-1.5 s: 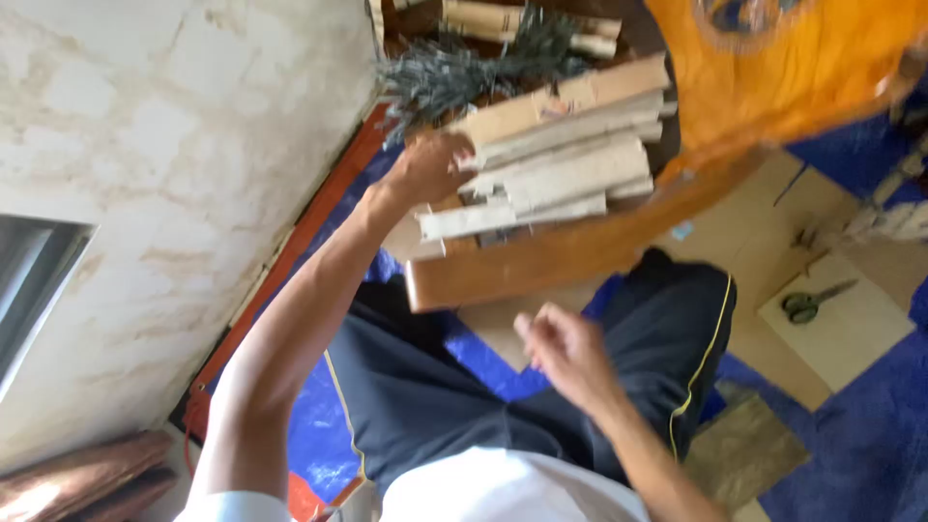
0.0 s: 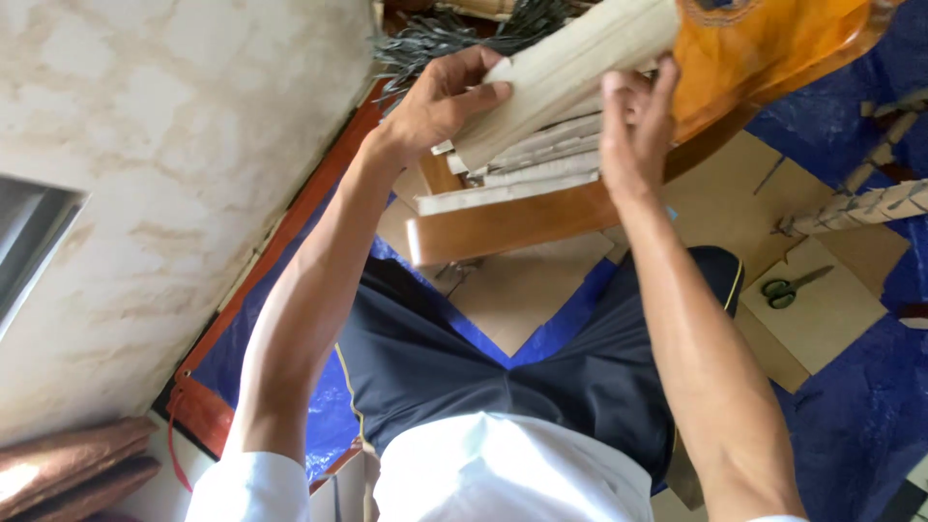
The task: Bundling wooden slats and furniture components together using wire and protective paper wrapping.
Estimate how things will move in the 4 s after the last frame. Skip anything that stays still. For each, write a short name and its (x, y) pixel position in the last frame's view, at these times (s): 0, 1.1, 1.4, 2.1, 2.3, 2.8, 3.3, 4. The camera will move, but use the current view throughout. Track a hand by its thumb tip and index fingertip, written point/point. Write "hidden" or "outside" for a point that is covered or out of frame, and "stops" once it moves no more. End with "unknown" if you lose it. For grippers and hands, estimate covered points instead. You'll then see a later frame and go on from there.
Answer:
pale cardboard wrapping sheet: (563, 80) (503, 241) (496, 237) (503, 239) (505, 232) (496, 224) (498, 221) (484, 235)
small bunch of grey ties: hidden hidden hidden hidden hidden hidden (449, 108) (464, 127)
left hand: (508, 87)/(512, 82) (480, 279)/(465, 209) (406, 237)/(381, 196) (502, 275)/(471, 219) (506, 278)/(468, 226) (503, 273)/(464, 238) (507, 262)/(474, 209) (500, 229)/(459, 180)
right hand: (617, 85)/(644, 55) (496, 287)/(506, 187) (492, 280)/(511, 196) (492, 226)/(489, 172) (507, 91)/(514, 83) (482, 58)/(490, 49) (507, 138)/(518, 128) (513, 140)/(522, 132)

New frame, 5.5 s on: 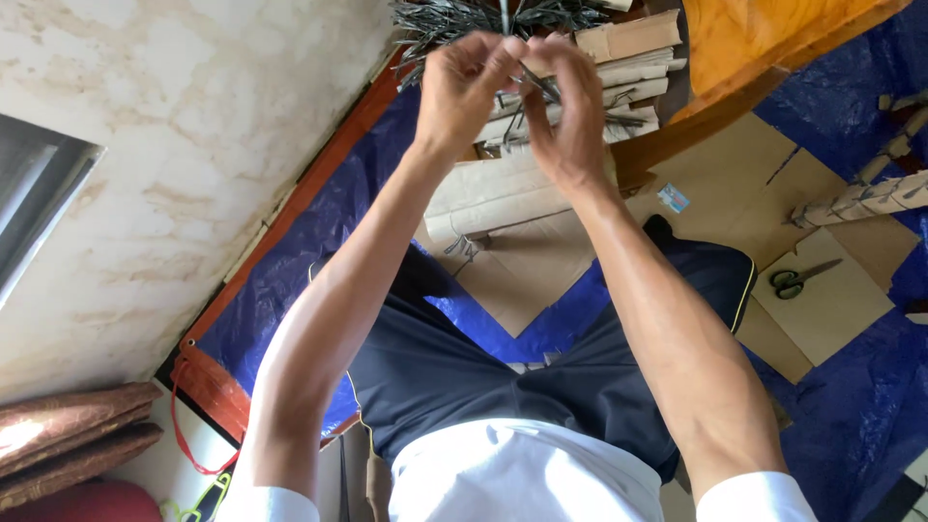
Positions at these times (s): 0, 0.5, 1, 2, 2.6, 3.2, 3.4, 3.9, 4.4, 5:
pale cardboard wrapping sheet: (515, 193) (528, 191) (530, 196) (546, 181) (545, 181) (549, 184) (549, 182) (555, 182) (562, 194) (545, 198)
small bunch of grey ties: (534, 99) (557, 120) stops
grey tie strip: (513, 55) (583, 55) (634, 279) (541, 291) (549, 276) (541, 251) (541, 252) (548, 250) (576, 152) (562, 164)
left hand: (518, 48)/(524, 54) (530, 218)/(511, 154) (531, 214)/(514, 157) (545, 204)/(534, 149) (544, 206)/(544, 144) (546, 218)/(546, 146) (564, 186)/(535, 140) (558, 144)/(547, 142) (561, 152)/(557, 140) (550, 162)/(546, 153)
right hand: (537, 87)/(542, 37) (590, 57)/(570, 64) (661, 250)/(651, 249) (566, 211)/(564, 209) (564, 201)/(563, 190) (570, 179)/(556, 187) (570, 182)/(559, 194) (570, 180)/(562, 189) (566, 213)/(569, 231) (564, 154)/(573, 160)

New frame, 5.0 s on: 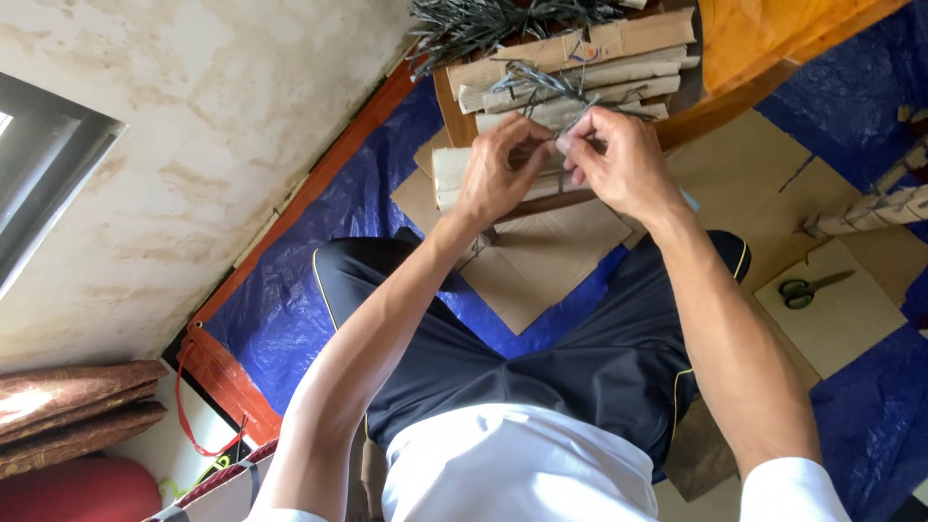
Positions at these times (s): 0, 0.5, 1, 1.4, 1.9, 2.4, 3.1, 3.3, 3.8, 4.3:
left hand: (548, 149)/(544, 139) (550, 156)/(550, 147) (547, 149)/(539, 144) (537, 137)/(526, 139) (515, 123)/(497, 106) (547, 159)/(536, 115) (541, 151)/(544, 145) (538, 164)/(536, 159) (545, 195)/(537, 188) (541, 197)/(532, 188)
right hand: (562, 141)/(570, 147) (555, 125)/(561, 129) (574, 130)/(557, 128) (555, 151)/(548, 144) (554, 137)/(548, 146) (560, 154)/(557, 152) (558, 136)/(565, 132) (563, 123)/(567, 125) (558, 119)/(575, 124) (550, 125)/(555, 130)

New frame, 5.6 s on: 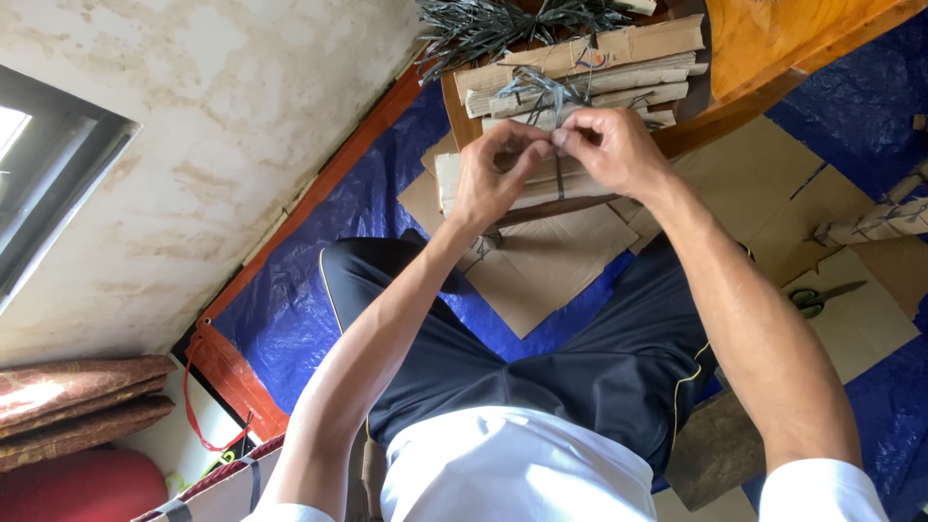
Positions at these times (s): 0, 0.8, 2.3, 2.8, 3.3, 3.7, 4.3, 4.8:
small bunch of grey ties: (545, 86) (545, 86) (545, 86) (545, 86) (545, 86) (545, 86) (562, 100) (555, 84)
grey tie strip: (558, 152) (556, 159) (556, 164) (558, 159) (559, 162) (560, 157) (566, 166) (563, 171)
left hand: (545, 152)/(540, 135) (551, 163)/(526, 125) (541, 162)/(537, 154) (541, 154)/(540, 139) (556, 158)/(558, 152) (545, 157)/(548, 131) (544, 93)/(563, 92) (585, 108)/(579, 109)
right hand: (554, 141)/(555, 148) (561, 160)/(557, 157) (568, 133)/(571, 137) (576, 118)/(579, 125) (580, 113)/(583, 126) (594, 79)/(595, 87) (619, 61)/(609, 82) (606, 80)/(602, 92)

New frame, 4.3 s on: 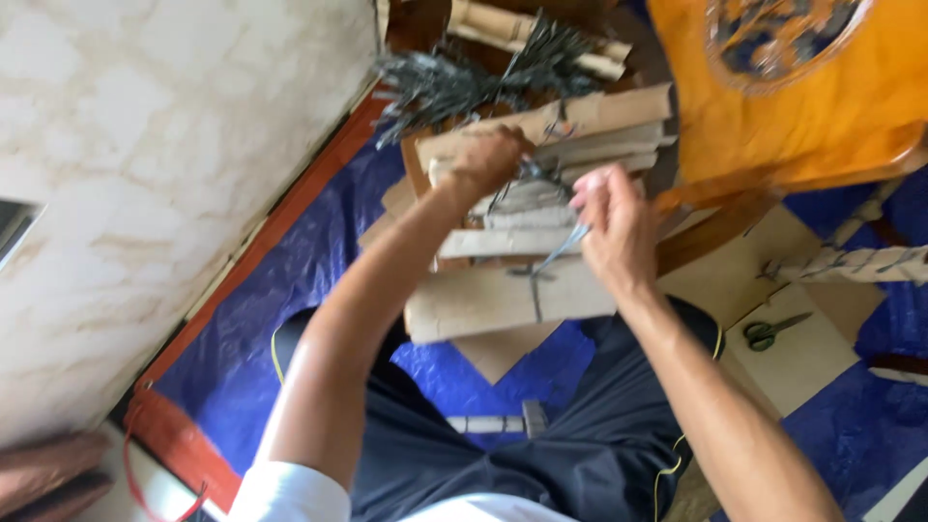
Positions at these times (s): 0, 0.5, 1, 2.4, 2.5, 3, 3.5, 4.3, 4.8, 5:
small bunch of grey ties: (534, 170) (525, 151) (528, 125) (552, 183) (553, 185) (557, 194) (555, 193) (487, 152) (463, 195) (463, 195)
grey tie strip: (539, 270) (539, 270) (529, 287) stops
left hand: (514, 157)/(535, 155) (557, 171)/(551, 170) (530, 148)/(522, 142) (539, 192)/(536, 188) (539, 195)/(537, 188) (548, 207)/(542, 204) (544, 206)/(539, 196) (480, 172)/(476, 165) (517, 178)/(506, 133) (560, 209)/(570, 183)
right hand: (596, 174)/(584, 188) (581, 187)/(576, 194) (563, 200)/(563, 197) (580, 197)/(576, 185) (578, 200)/(574, 189) (560, 203)/(567, 200) (571, 196)/(576, 203) (659, 191)/(657, 197) (627, 191)/(627, 196) (602, 196)/(604, 195)

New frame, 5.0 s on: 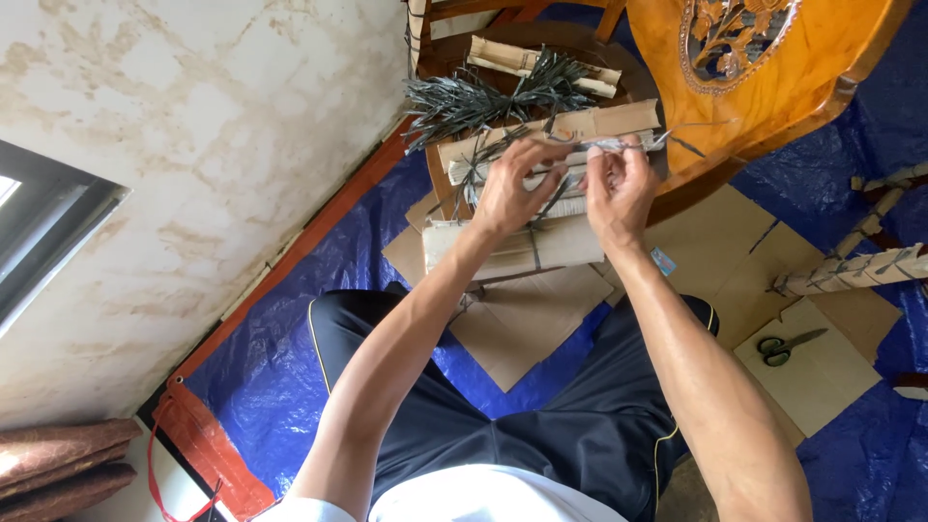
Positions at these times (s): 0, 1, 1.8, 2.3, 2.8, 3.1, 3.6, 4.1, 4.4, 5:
grey tie strip: (602, 144) (540, 141) (505, 176) (504, 216) (492, 205) (497, 216) (485, 262) (493, 241) (495, 242) (484, 230)
left hand: (560, 169)/(566, 142) (538, 147)/(540, 138) (456, 151)/(467, 144) (507, 214)/(494, 218) (504, 208)/(489, 213) (498, 200)/(499, 200) (494, 239)/(498, 229) (499, 260)/(497, 247) (492, 253)/(488, 245) (481, 235)/(474, 226)
right hand: (592, 148)/(594, 149) (556, 156)/(557, 163) (584, 221)/(594, 229) (518, 276)/(518, 287) (514, 251)/(522, 241) (517, 273)/(510, 270) (495, 297)/(498, 305) (499, 241)/(506, 243) (499, 237)/(484, 233) (487, 251)/(487, 244)

